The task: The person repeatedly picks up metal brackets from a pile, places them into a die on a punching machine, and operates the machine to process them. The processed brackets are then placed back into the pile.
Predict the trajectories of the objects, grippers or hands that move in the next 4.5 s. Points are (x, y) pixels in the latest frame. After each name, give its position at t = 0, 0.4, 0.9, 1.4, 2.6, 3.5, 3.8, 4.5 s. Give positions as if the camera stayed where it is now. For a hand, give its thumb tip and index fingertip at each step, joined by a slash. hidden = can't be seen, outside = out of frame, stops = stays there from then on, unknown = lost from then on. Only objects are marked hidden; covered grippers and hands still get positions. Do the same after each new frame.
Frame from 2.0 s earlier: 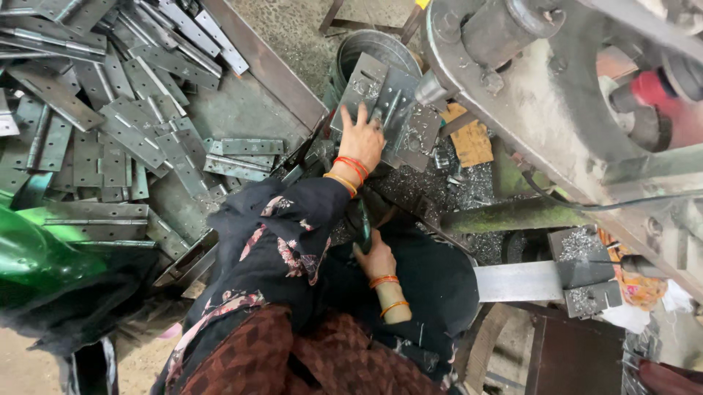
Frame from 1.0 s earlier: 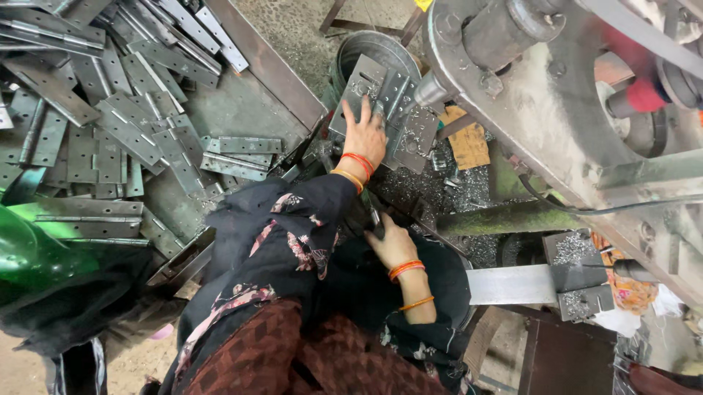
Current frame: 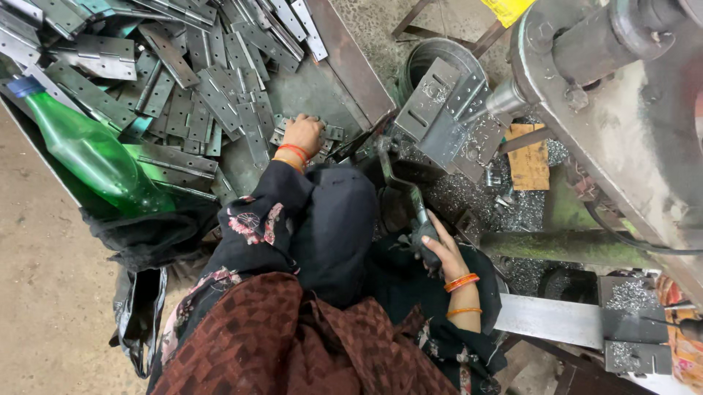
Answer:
steel hinge with holes: (310, 131) (314, 126) (317, 117) (356, 97) (459, 113) (452, 118) (451, 110) (464, 104)
bent metal lever with black grip: (423, 232) (424, 230) (423, 228) (418, 234) (397, 229) (397, 230) (411, 221) (414, 221)
left hand: (319, 141)/(319, 130) (316, 126)/(324, 121) (320, 114)/(317, 101) (336, 94)/(337, 66) (420, 160)/(422, 144) (432, 144)/(430, 136) (435, 139)/(432, 133) (444, 137)/(439, 126)
right hand: (424, 239)/(425, 212) (425, 239)/(426, 211) (424, 238)/(426, 209) (417, 242)/(418, 213) (386, 247)/(411, 223) (385, 245)/(404, 231) (402, 239)/(419, 220) (405, 236)/(423, 219)

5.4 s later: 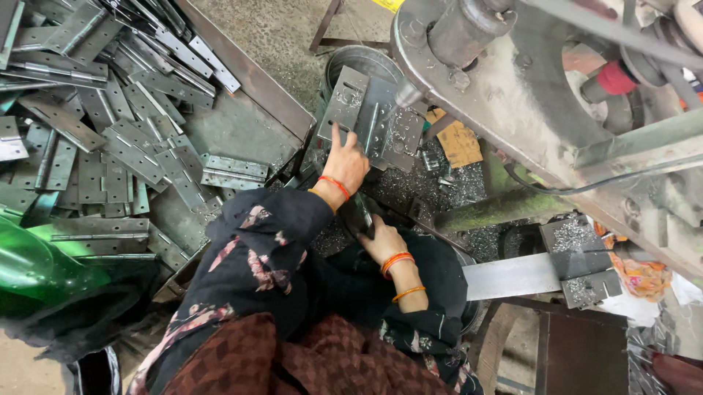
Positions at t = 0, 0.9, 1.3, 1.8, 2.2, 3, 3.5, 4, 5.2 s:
steel hinge with holes: (372, 127) (385, 146) (379, 145) (370, 131) (374, 131) (373, 133) (373, 120) (375, 115) (377, 110)
bent metal lever with black grip: (364, 219) (379, 238) (379, 238) (374, 213) (367, 229) (358, 237) (368, 223) (371, 214) (364, 228)
left hand: (359, 168)/(354, 164) (372, 131)/(366, 126) (359, 132)/(353, 111) (363, 169)/(360, 148) (366, 163)/(365, 144) (366, 163)/(363, 145) (368, 149)/(362, 143) (370, 143)/(363, 139) (374, 146)/(368, 134)
right hand: (358, 235)/(373, 217) (403, 181)/(414, 168) (397, 175)/(402, 165) (368, 219)/(383, 195) (360, 245)/(378, 224) (350, 249)/(367, 232) (363, 239)/(377, 219) (366, 231)/(380, 212) (356, 242)/(373, 219)

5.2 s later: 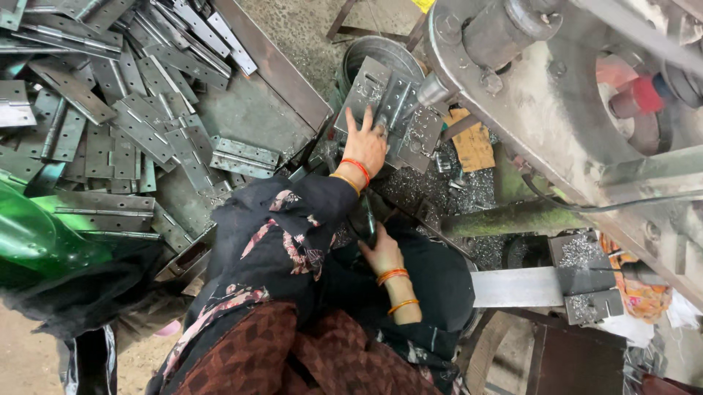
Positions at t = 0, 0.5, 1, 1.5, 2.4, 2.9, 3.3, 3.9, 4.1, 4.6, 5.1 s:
steel hinge with holes: (395, 108) (404, 99) (403, 93) (403, 93) (403, 93) (403, 93) (403, 93) hidden hidden hidden hidden
steel hinge with holes: (244, 158) (244, 158) (244, 158) (255, 155) (252, 139) (244, 114) (291, 76) (387, 130) (393, 123) (392, 114) (396, 110)
bent metal lever with black grip: (369, 226) (365, 230) (391, 227) (386, 224) (384, 224) (383, 223) (381, 226) (378, 223) (374, 219) (364, 229) (366, 227)
left hand: (388, 143)/(382, 131) (392, 130)/(383, 120) (293, 126)/(294, 104) (257, 162)/(261, 147) (257, 154)/(261, 142) (246, 109)/(252, 96) (286, 88)/(274, 58) (370, 161)/(373, 143) (374, 152)/(378, 139) (378, 154)/(379, 138) (385, 137)/(380, 129)
right hand: (361, 240)/(379, 218) (355, 241)/(371, 223) (390, 230)/(389, 209) (389, 229)/(385, 207) (388, 229)/(383, 206) (388, 231)/(384, 208) (384, 231)/(380, 209) (377, 234)/(380, 211) (368, 239)/(382, 211) (353, 249)/(372, 226) (357, 239)/(373, 220)

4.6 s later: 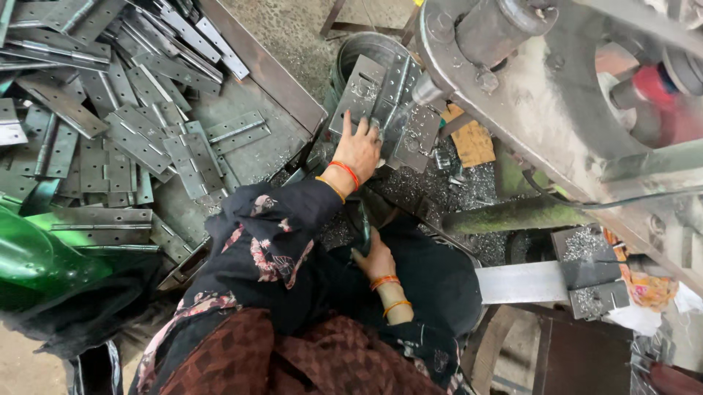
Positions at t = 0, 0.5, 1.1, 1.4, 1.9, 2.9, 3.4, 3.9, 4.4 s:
steel hinge with holes: (386, 118) (391, 115) (393, 107) (390, 106) (397, 96) (380, 141) (381, 147) (386, 148) (381, 130)
bent metal lever with black grip: (364, 233) (365, 230) (371, 223) (363, 232) (363, 229) (373, 222) (383, 241) (383, 241) (381, 218)
left hand: (375, 157)/(375, 141) (382, 140)/(376, 131) (386, 136)/(381, 128) (384, 141)/(381, 125) (389, 131)/(378, 121) (364, 169)/(365, 159) (375, 147)/(366, 137) (368, 134)/(366, 120) (367, 159)/(370, 147)
right hand: (354, 253)/(372, 228) (357, 243)/(373, 223) (364, 242)/(380, 218) (355, 247)/(371, 230) (354, 243)/(372, 222) (363, 234)/(379, 217) (390, 200)/(405, 181) (396, 181)/(397, 171) (379, 216)/(386, 198)

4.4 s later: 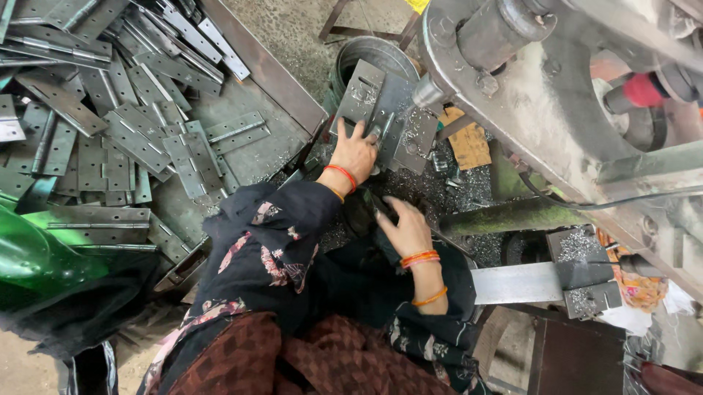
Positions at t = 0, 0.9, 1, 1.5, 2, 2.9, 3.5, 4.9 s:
steel hinge with holes: (382, 131) (387, 118) (387, 117) (386, 116) (389, 107) (395, 102) (401, 98) (401, 98)
steel hinge with holes: (193, 163) (193, 163) (193, 163) (193, 163) (193, 163) (193, 163) (193, 163) (383, 149)
bent metal lever with black grip: (383, 217) (368, 227) (366, 231) (369, 224) (368, 216) (365, 228) (389, 229) (383, 232)
left hand: (369, 159)/(371, 147) (378, 144)/(372, 140) (377, 144)/(371, 140) (376, 144)/(371, 140) (376, 140)/(372, 136) (382, 135)/(377, 123) (349, 128)/(345, 115) (373, 195)/(377, 165)
right hand: (381, 215)/(388, 197) (360, 242)/(376, 218) (356, 245)/(373, 224) (361, 243)/(378, 219) (362, 235)/(375, 216) (358, 249)/(374, 225) (385, 241)/(390, 215) (382, 243)/(381, 214)

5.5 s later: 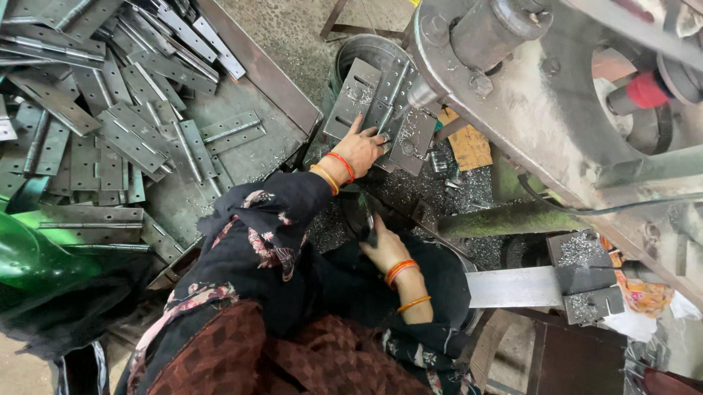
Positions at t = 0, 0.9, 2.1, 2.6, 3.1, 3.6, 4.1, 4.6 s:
steel hinge with holes: (382, 124) (385, 122) (387, 109) (395, 106) (396, 98) (384, 112) (378, 137) (388, 150)
bent metal lever with black grip: (368, 225) (362, 234) (373, 217) (370, 223) (360, 233) (369, 214) (371, 220) (384, 241)
left hand: (366, 162)/(383, 149) (375, 163)/(387, 153) (382, 135)/(378, 131) (390, 138)/(386, 125) (386, 126)/(381, 115) (376, 147)/(368, 139) (369, 170)/(366, 160) (380, 132)/(372, 126)
right hand: (360, 245)/(375, 211) (352, 248)/(370, 224) (369, 236)/(382, 217) (362, 238)/(380, 215) (351, 246)/(366, 227) (366, 232)/(380, 209) (365, 234)/(380, 210) (413, 181)/(430, 163)

